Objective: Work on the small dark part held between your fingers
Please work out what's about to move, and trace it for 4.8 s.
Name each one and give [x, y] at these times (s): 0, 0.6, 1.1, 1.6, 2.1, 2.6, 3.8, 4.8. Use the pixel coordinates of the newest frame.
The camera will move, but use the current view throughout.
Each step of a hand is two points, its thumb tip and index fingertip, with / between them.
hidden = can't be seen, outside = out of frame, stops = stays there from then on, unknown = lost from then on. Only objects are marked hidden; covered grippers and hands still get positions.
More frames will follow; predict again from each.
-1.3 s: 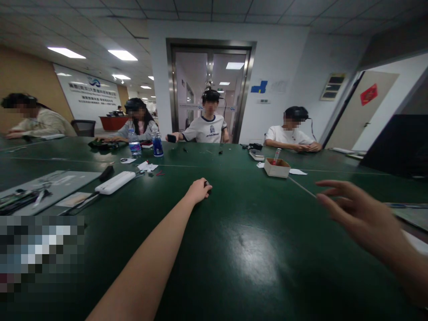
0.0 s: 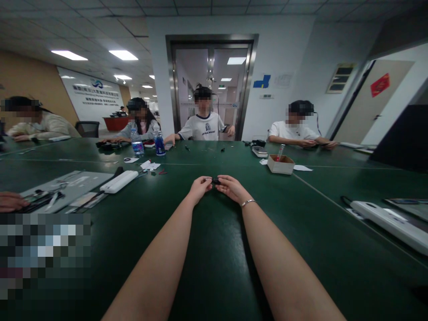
left hand: [211, 180]/[212, 178] [212, 182]/[213, 180] [211, 181]/[210, 179] [209, 181]/[210, 179] [209, 179]/[209, 181] [209, 177]/[208, 184] [208, 176]/[206, 189] [209, 178]/[212, 179]

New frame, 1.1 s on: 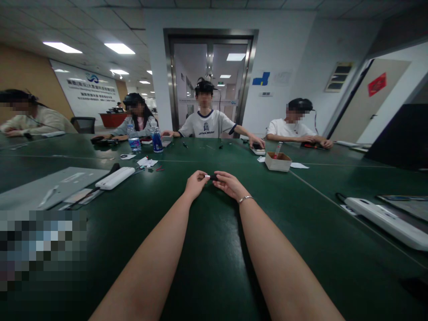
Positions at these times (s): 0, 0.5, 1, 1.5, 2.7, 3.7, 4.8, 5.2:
left hand: [209, 177]/[207, 176] [206, 177]/[207, 175] [207, 175]/[206, 178] [207, 173]/[205, 181] [205, 172]/[203, 185] [207, 174]/[209, 175] stops

